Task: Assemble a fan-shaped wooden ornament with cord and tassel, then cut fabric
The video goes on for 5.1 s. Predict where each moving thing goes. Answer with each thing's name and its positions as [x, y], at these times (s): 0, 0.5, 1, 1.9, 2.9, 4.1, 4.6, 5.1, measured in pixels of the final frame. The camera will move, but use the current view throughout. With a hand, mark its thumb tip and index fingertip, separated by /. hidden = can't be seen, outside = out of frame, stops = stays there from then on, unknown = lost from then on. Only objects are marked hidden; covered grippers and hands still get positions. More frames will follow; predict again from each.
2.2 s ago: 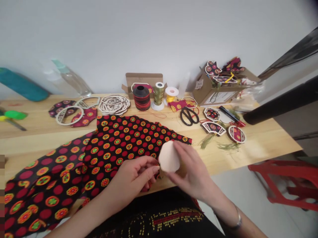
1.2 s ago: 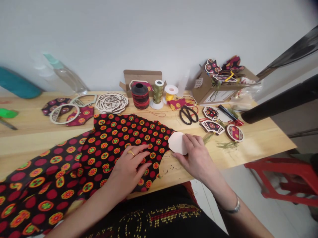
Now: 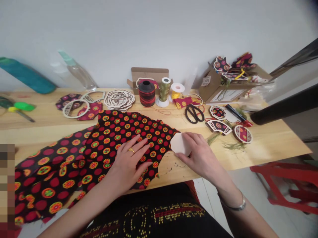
pale scalloped wooden plate: [180, 144] [196, 131] [168, 139] [169, 140] [172, 138] [169, 139] stops
left hand: [149, 159]/[151, 146] [155, 160]/[156, 143] [155, 160]/[154, 139] [160, 156]/[163, 138] [159, 156]/[161, 138] [160, 156]/[161, 137] [160, 156]/[162, 137] [156, 150]/[162, 137]
right hand: [178, 151]/[181, 134] [191, 139]/[198, 120] [168, 148]/[169, 126] [171, 149]/[173, 130] [174, 143]/[180, 127] [171, 148]/[173, 129] [171, 147]/[171, 129] [199, 135]/[192, 131]

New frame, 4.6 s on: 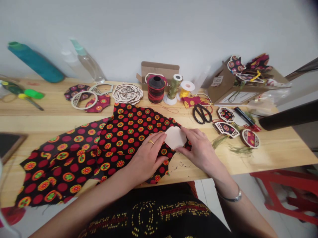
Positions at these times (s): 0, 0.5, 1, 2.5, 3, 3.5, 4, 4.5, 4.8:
left hand: [165, 154]/[170, 134] [163, 147]/[170, 135] [171, 152]/[171, 132] [171, 148]/[170, 128] [173, 148]/[176, 143] [170, 150]/[176, 143] [175, 136]/[180, 126] [171, 124]/[169, 122] [172, 128]/[166, 121]
right hand: [177, 146]/[178, 128] [209, 136]/[201, 131] [183, 151]/[184, 135] [188, 153]/[192, 135] [190, 151]/[189, 138] [184, 150]/[177, 143] stops

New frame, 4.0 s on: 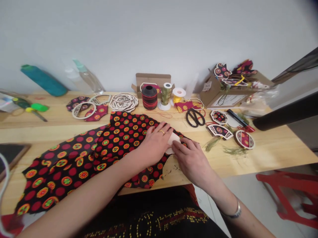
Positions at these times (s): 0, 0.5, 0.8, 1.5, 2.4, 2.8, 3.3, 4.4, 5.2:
pale scalloped wooden plate: [170, 142] [169, 142] [169, 142] [169, 142] [170, 142] [171, 142] [173, 142] [168, 148] [160, 147]
black fabric with red and orange dots: [100, 151] [102, 150] [106, 152] [114, 158] [117, 157] [119, 156] [123, 157] [119, 160] [115, 164]
left hand: [168, 140]/[173, 130] [165, 129]/[163, 127] [166, 133]/[160, 127] [163, 132]/[158, 136] unknown
right hand: [178, 154]/[170, 147] [179, 154]/[171, 147] [178, 153]/[171, 147] [175, 154]/[171, 146] [177, 155]/[172, 146] [178, 155]/[172, 146] [180, 156]/[172, 146] [173, 147]/[171, 145] [164, 141]/[172, 143]

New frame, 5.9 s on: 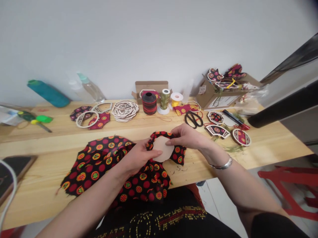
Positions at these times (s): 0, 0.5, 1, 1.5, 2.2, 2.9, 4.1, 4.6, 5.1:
pale scalloped wooden plate: [162, 149] [159, 144] [152, 140] [151, 138] [149, 135] [148, 134] [152, 137] stops
black fabric with red and orange dots: [122, 166] [121, 163] [121, 164] [120, 164] [121, 162] [123, 163] [130, 163] stops
black scissors: [193, 119] [190, 118] [197, 118] [207, 123] [203, 140] [179, 166] stops
red fabric scrap with yellow motifs: [182, 110] [182, 110] [182, 110] [190, 118] [182, 124] stops
left hand: [164, 152]/[165, 142] [162, 147]/[160, 140] [155, 144]/[156, 136] [153, 142]/[156, 136] [151, 139]/[154, 135] [150, 139]/[154, 134] [154, 142]/[157, 135] stops
right hand: [166, 143]/[172, 145] [189, 118]/[190, 119] [199, 121]/[199, 120] [208, 131]/[214, 129] [213, 137]/[195, 148] [183, 166]/[177, 180] [183, 164]/[166, 171] [182, 164]/[166, 175] [177, 164]/[173, 177]

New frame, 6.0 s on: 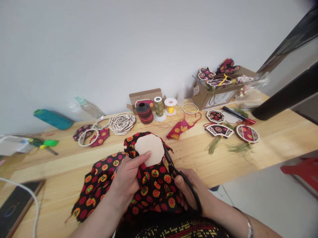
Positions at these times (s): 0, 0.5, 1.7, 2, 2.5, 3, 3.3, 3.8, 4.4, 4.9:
pale scalloped wooden plate: [150, 149] [150, 150] [151, 154] [152, 155] [153, 156] [153, 156] [154, 157] stops
black scissors: [178, 176] [179, 176] [177, 174] [178, 176] [179, 175] [179, 177] [179, 176] [181, 176] [182, 176] [185, 175]
left hand: [152, 155]/[153, 145] [152, 155]/[153, 145] [153, 159]/[155, 150] [153, 160]/[157, 156] [154, 161]/[157, 156] [156, 160]/[158, 154] [155, 161]/[159, 157] [157, 161]/[160, 158] [157, 162]/[159, 158] [155, 162]/[159, 155]
right hand: [174, 178]/[175, 190] [178, 172]/[178, 193] [172, 177]/[175, 184] [176, 176]/[171, 181] [178, 178]/[173, 182] [178, 187]/[173, 181] [175, 183]/[174, 180] [177, 180]/[178, 185] [182, 180]/[185, 186] [189, 186]/[192, 187]

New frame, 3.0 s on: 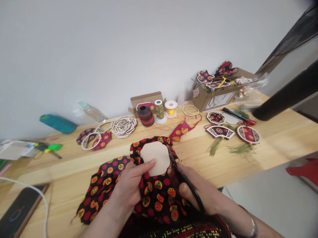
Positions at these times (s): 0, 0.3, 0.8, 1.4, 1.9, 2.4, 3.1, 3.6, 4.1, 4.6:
pale scalloped wooden plate: [155, 159] [156, 159] [156, 159] [156, 160] [156, 161] [155, 163] [155, 164] [157, 166] [157, 166] [160, 169]
black fabric with red and orange dots: [132, 186] [132, 185] [132, 185] [132, 186] [129, 188] stops
black scissors: [181, 178] [181, 178] [183, 178] [184, 178] [187, 177] [188, 176] [187, 179] [188, 180] [189, 178] [194, 179]
left hand: [158, 163]/[160, 156] [157, 164]/[161, 160] [159, 163]/[162, 160] [159, 164]/[161, 160] [157, 165]/[161, 157] [156, 166]/[158, 155] [156, 167]/[158, 155] [158, 169]/[159, 154] [159, 170]/[160, 157] [155, 172]/[155, 154]
right hand: [180, 188]/[175, 183] [177, 185]/[176, 182] [179, 181]/[181, 187] [184, 181]/[187, 188] [191, 188]/[195, 189] [189, 189]/[193, 191] [189, 187]/[192, 190] [187, 190]/[194, 191] [188, 189]/[196, 191] [191, 194]/[201, 190]

